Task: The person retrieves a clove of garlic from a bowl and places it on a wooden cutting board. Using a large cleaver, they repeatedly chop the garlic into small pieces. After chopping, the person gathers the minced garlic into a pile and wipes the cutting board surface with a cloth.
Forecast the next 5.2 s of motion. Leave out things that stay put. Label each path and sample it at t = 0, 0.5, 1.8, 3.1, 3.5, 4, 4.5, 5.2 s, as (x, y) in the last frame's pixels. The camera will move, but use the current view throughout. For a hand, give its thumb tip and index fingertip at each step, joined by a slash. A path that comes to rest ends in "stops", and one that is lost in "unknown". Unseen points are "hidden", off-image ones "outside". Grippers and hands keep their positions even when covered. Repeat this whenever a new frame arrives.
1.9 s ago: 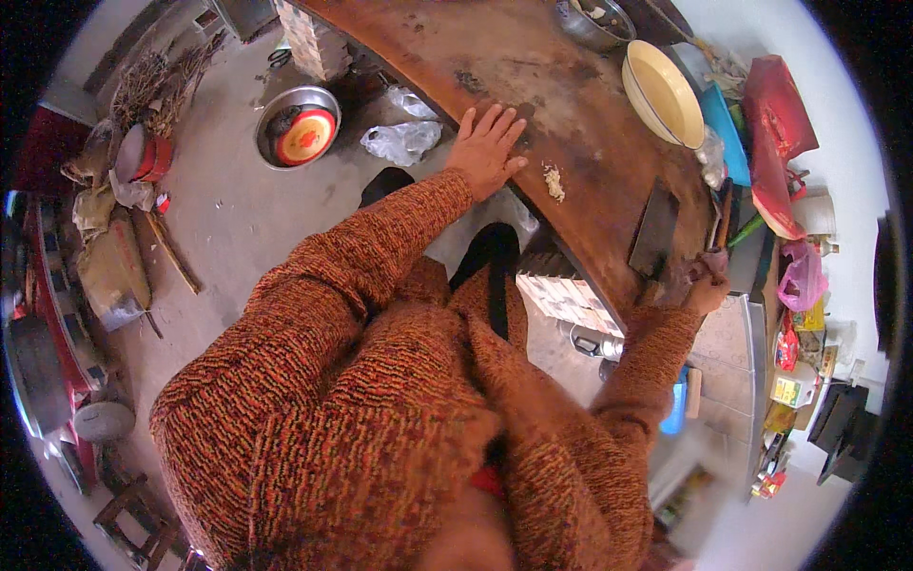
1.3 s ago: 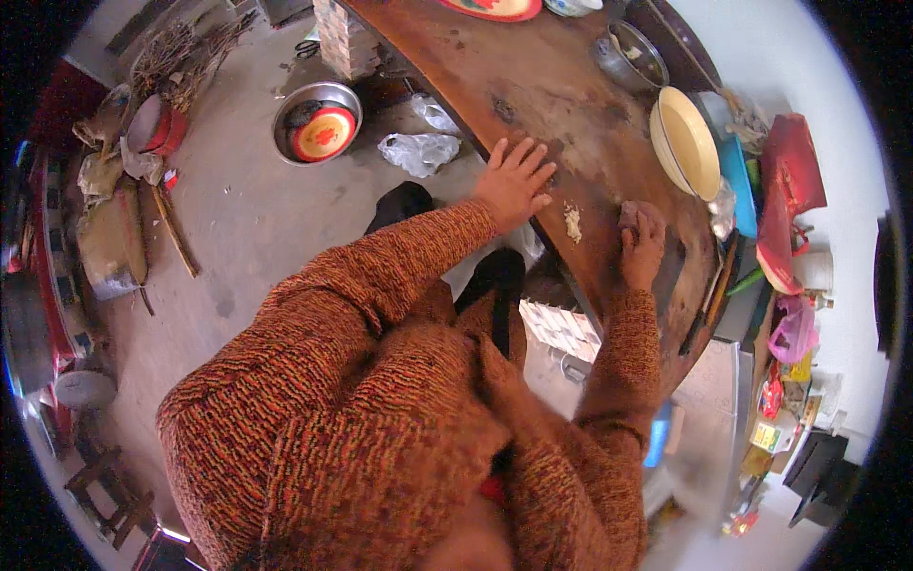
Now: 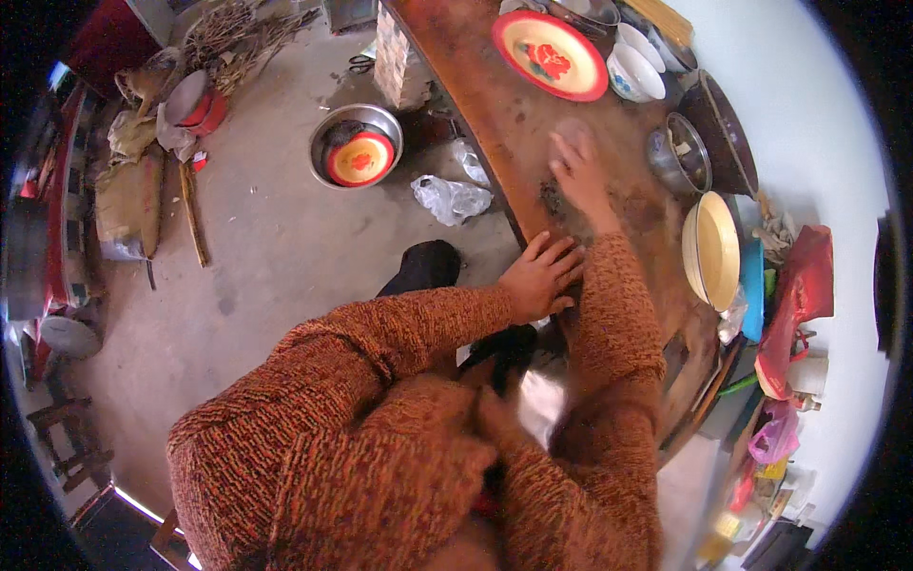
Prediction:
pinkish-brown wiping cloth: (573, 140) (625, 228) (518, 98) (611, 119) (596, 171) (544, 114) (616, 164) (667, 221)
left hand: (568, 301)/(582, 267) (521, 295)/(536, 261) (512, 116)/(517, 96) (605, 138)/(618, 119) (576, 186)/(596, 179) (528, 122)/(544, 111) (605, 178)/(621, 163) (658, 231)/(668, 215)
right hand: (556, 163)/(554, 136) (615, 238)/(617, 212) (517, 240)/(555, 213) unknown

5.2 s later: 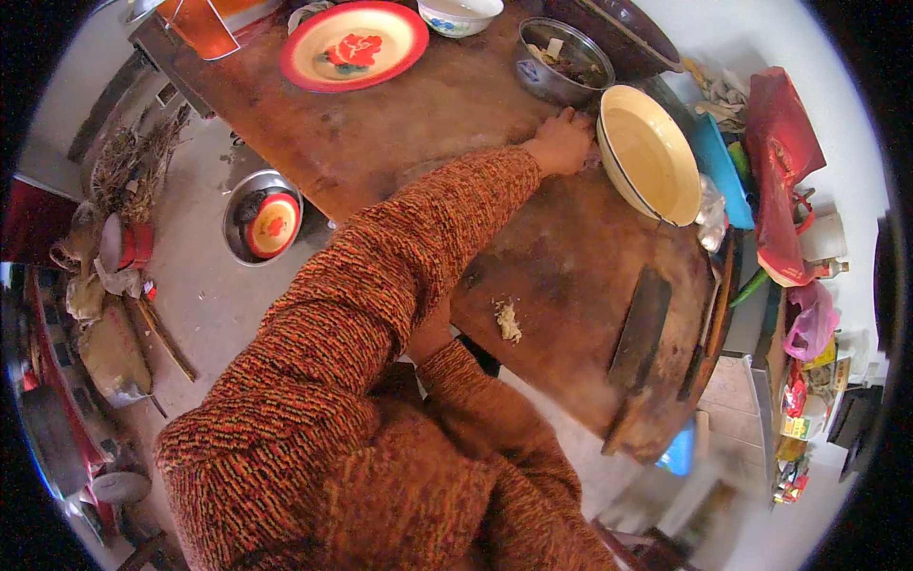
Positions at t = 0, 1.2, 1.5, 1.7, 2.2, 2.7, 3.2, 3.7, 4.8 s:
pinkish-brown wiping cloth: (588, 146) (469, 120) (414, 128) (403, 146) (401, 182) (321, 110) (406, 152) (438, 253) (495, 141)
left hand: (582, 161)/(587, 138) (443, 154)/(460, 149) (382, 162)/(398, 149) (369, 187)/(384, 169) (361, 233)/(379, 214) (306, 146)/(316, 138) (377, 199)/(390, 182) (396, 316)/(393, 294) unknown
right hand: (385, 292)/(389, 253) (381, 279)/(407, 220) (382, 275)/(407, 217) (384, 273)/(409, 216) (375, 289)/(388, 242) (385, 337)/(391, 296) (389, 344)/(399, 308) (415, 328)/(408, 288) (398, 262)/(414, 214)

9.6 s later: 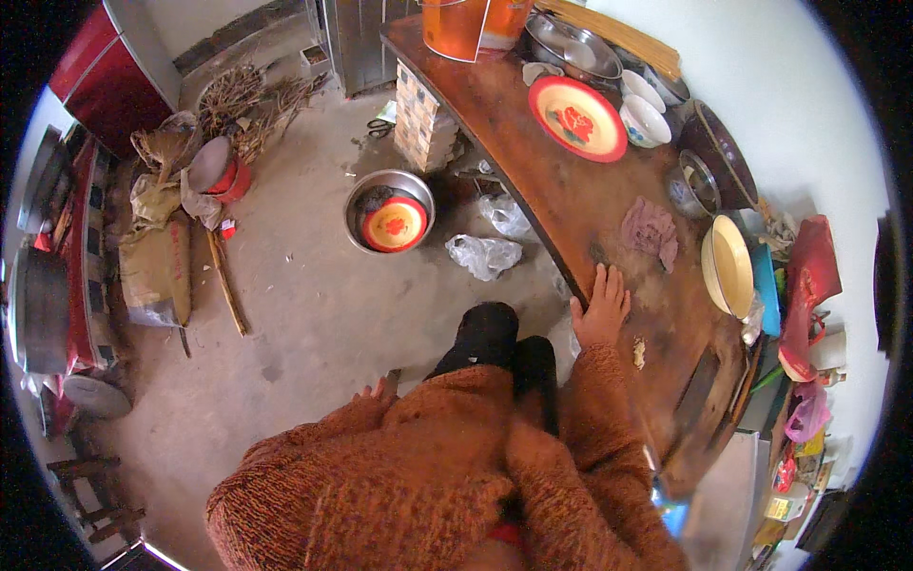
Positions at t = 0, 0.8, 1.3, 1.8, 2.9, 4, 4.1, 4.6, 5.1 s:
left hand: (383, 405)/(392, 386) (383, 426)/(395, 405) (379, 430)/(395, 414) (383, 434)/(395, 408) (382, 433)/(385, 406) (402, 277)/(384, 256) (415, 224)/(395, 202) (488, 149)/(461, 128) (487, 149)/(462, 126)
right hand: (575, 299)/(605, 267) (570, 280)/(602, 237) (575, 285)/(605, 241) (573, 286)/(605, 242) (571, 295)/(602, 248) (558, 299)/(585, 267) (560, 295)/(585, 263) (561, 304)/(581, 269) (656, 151)/(663, 141)

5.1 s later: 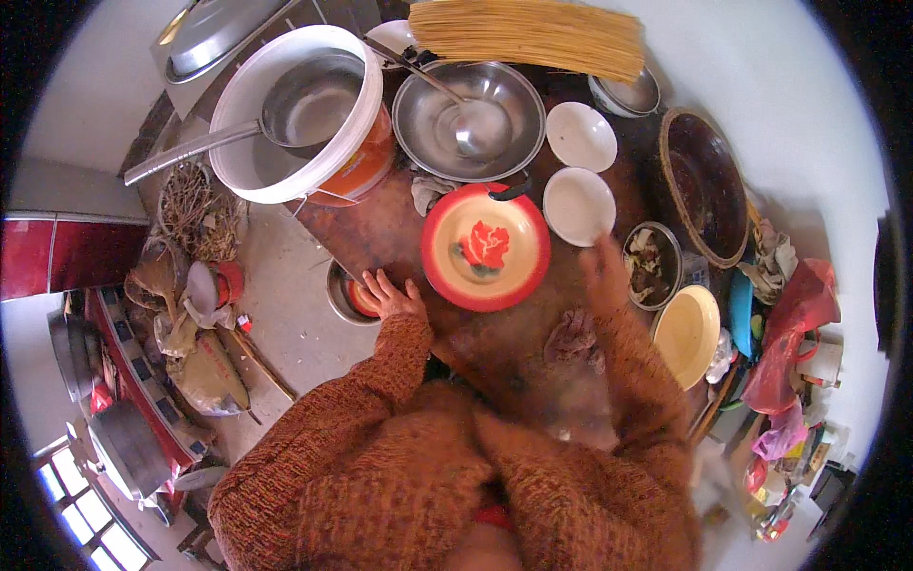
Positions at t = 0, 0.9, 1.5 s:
shallow white ceramic bowl: (581, 137) (581, 139) (598, 117)
right hand: (588, 256)/(601, 231) (600, 162)/(595, 154) (617, 146)/(614, 137)

